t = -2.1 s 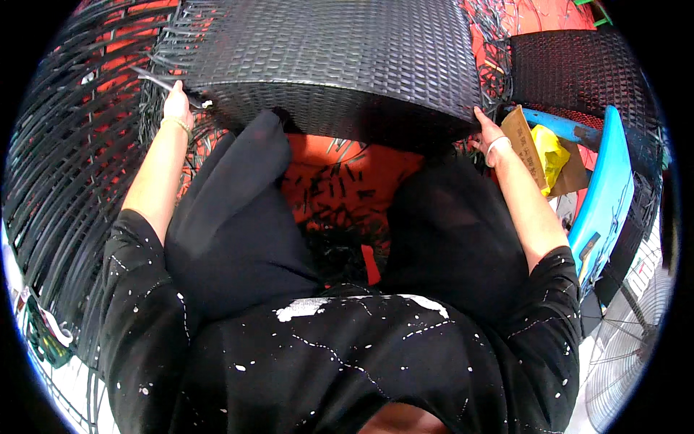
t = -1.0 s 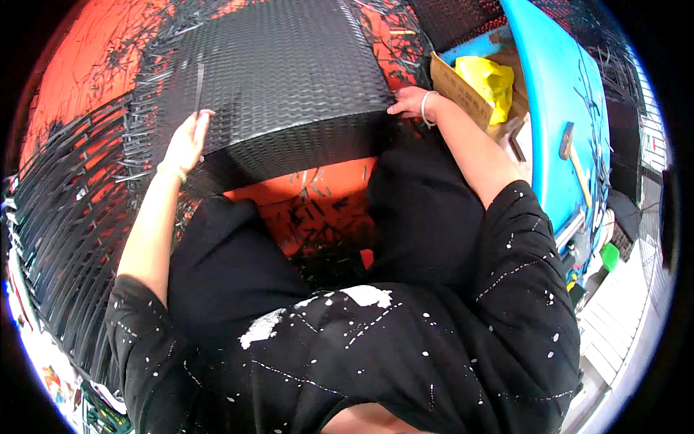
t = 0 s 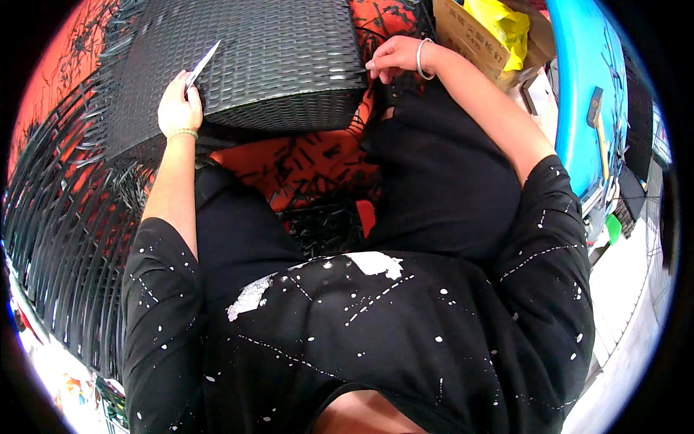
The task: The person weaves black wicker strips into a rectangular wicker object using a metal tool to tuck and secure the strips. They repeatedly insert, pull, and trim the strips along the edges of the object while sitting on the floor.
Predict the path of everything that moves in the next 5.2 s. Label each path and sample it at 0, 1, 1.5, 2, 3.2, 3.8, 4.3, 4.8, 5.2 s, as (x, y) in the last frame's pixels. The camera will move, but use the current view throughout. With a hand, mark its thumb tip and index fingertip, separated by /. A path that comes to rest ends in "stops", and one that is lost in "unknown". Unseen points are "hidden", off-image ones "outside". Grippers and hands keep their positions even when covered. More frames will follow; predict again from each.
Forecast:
black woven wicker box: (239, 65) (239, 66) (241, 65) (242, 65) (237, 65) (232, 59) (238, 54) (226, 58) (230, 62)
metal scissors: (198, 69) (194, 71) (194, 71) (193, 72) (196, 71) (196, 70) (209, 60) (202, 64) (203, 65)
black wicker strip: hidden (367, 54) (367, 49) (359, 51) (365, 51) (393, 43) (473, 46) (577, 111) (617, 154)
right hand: (367, 68)/(374, 76) (348, 70)/(376, 77) (349, 57)/(368, 73) (347, 58)/(368, 73) (351, 62)/(368, 73) (495, 11)/(488, 18) unknown

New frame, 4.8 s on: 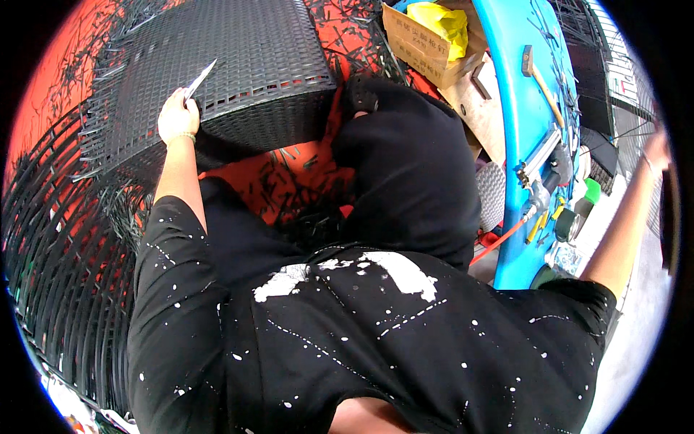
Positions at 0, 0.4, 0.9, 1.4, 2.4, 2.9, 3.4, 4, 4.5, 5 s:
black woven wicker box: (217, 78) (220, 81) (220, 73) (223, 92) stops
metal scissors: (196, 84) (197, 85) (190, 84) (132, 84) (266, 108) (276, 111) (270, 119) (265, 122) (259, 126) (257, 124)
black wicker strip: (514, 70) (563, 99) (559, 111) (521, 91) stops
left hand: (188, 98)/(183, 89) (190, 99)/(183, 90) (184, 96)/(182, 90) (157, 73)/(190, 63) (279, 111)/(296, 119) (290, 117)/(304, 126) (285, 123)/(301, 131) (282, 128)/(296, 136) (275, 130)/(289, 138) (275, 129)/(289, 137)

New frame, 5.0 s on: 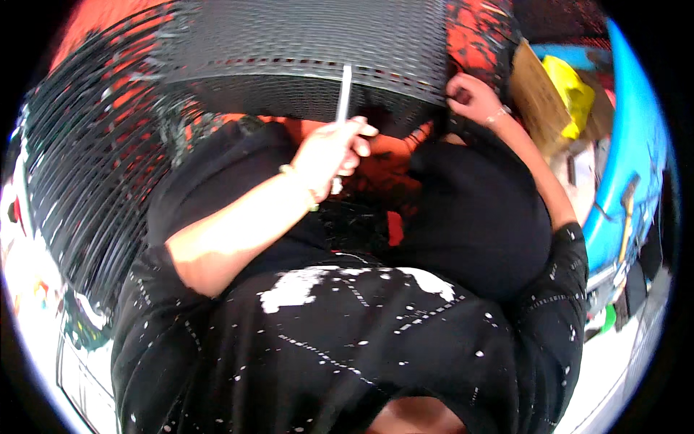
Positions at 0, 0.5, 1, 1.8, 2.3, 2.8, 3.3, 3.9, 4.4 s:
black woven wicker box: (309, 56) (309, 56) (309, 56) (334, 55) (336, 55) (333, 53) (331, 54) (330, 53) (327, 58)
metal scissors: (343, 106) (345, 106) (342, 106) (322, 31) (328, 32) stops
left hand: (359, 121)/(371, 135) (363, 120)/(373, 135) (359, 121)/(370, 134) (310, 44)/(306, 37) (310, 42)/(309, 34) stops
right hand: (450, 101)/(454, 94) (454, 99)/(457, 94) (454, 97)/(462, 93) (456, 101)/(459, 94) (450, 98)/(450, 95) (452, 99)/(451, 91) (454, 100)/(455, 96) (464, 93)/(462, 95) (455, 94)/(457, 99)

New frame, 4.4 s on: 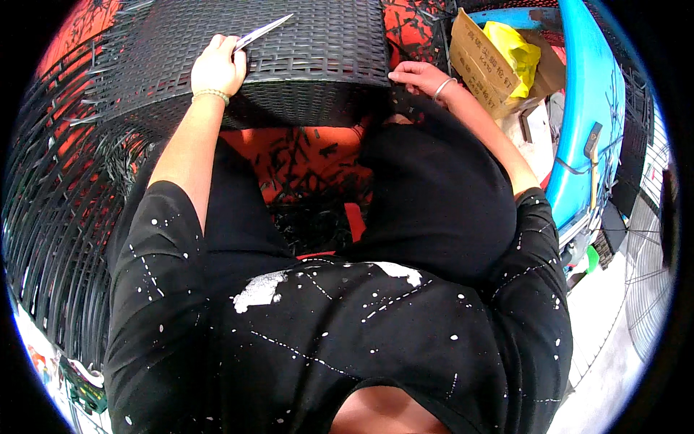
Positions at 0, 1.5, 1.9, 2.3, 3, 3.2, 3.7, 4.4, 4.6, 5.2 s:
black woven wicker box: (255, 63) hidden (262, 58) (256, 63) (271, 50) (270, 51) (264, 53) stops
black wicker strip: (388, 74) (421, 73) (394, 70) (432, 83) (428, 74) (409, 50) hidden hidden hidden hidden
right hand: (392, 75)/(396, 79) (446, 75)/(443, 78) (393, 69)/(397, 77) (459, 79)/(462, 83) (456, 78)/(463, 83) (421, 61)/(423, 56) (379, 76)/(377, 71) (390, 82)/(394, 78) (371, 78)/(384, 75) (369, 75)/(387, 71)

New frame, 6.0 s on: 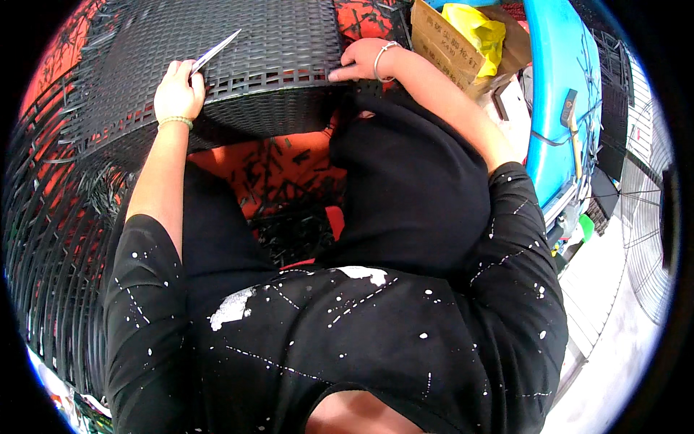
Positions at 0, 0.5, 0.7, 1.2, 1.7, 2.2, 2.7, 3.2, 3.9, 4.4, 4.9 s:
black woven wicker box: (219, 71) (221, 74) (222, 74) (222, 66) (221, 69) (219, 75) (226, 72) (223, 76) (205, 84) (208, 54) (208, 54)
metal scissors: (208, 56) (209, 57) (212, 55) (209, 55) (211, 55) (209, 57) (216, 52) (212, 55) (182, 53) (154, 121) (123, 103)
black wicker strip: (334, 76) (386, 66) (382, 64) (348, 67) (382, 73) (393, 71) (520, 12) hidden hidden hidden hidden
left hand: (196, 70)/(195, 63) (197, 70)/(196, 63) (197, 69)/(197, 62) (195, 71)/(194, 62) (197, 70)/(196, 62) (194, 73)/(194, 64) (194, 75)/(191, 67) (198, 70)/(196, 63) (191, 62)/(195, 62) (151, 105)/(189, 99) (131, 104)/(134, 112)
right hand: (334, 77)/(355, 72) (414, 48)/(408, 51) (403, 54)/(406, 53) (347, 62)/(360, 67) (421, 40)/(444, 25) (419, 3)/(417, 11) outside (337, 85)/(336, 69) (326, 89)/(329, 81) (199, 111)/(217, 127) (241, 185)/(236, 162)

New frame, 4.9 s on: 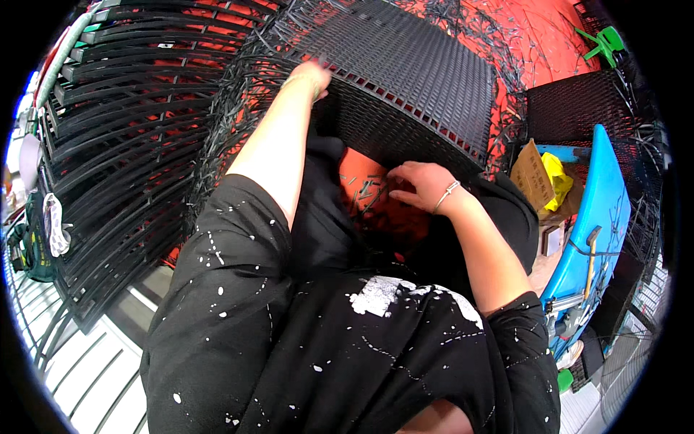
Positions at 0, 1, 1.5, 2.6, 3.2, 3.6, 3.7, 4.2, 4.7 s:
metal scissors: (321, 63) (316, 86) (310, 99) (372, 93) (325, 101) (326, 99) (327, 99) (347, 86) (352, 118)
left hand: (329, 71)/(320, 78) (319, 92)/(305, 95) (314, 91)/(314, 107) (376, 98)/(368, 121) (324, 101)/(320, 123) (325, 100)/(321, 121) (326, 101)/(320, 121) (351, 86)/(344, 109) (351, 116)/(342, 137)
right hand: (393, 190)/(394, 173) (372, 212)/(371, 192) (366, 214)/(366, 194) (367, 214)/(365, 194) (366, 215)/(369, 197) (367, 217)/(366, 196) (369, 217)/(367, 196) (372, 217)/(373, 198) (369, 216)/(372, 200)

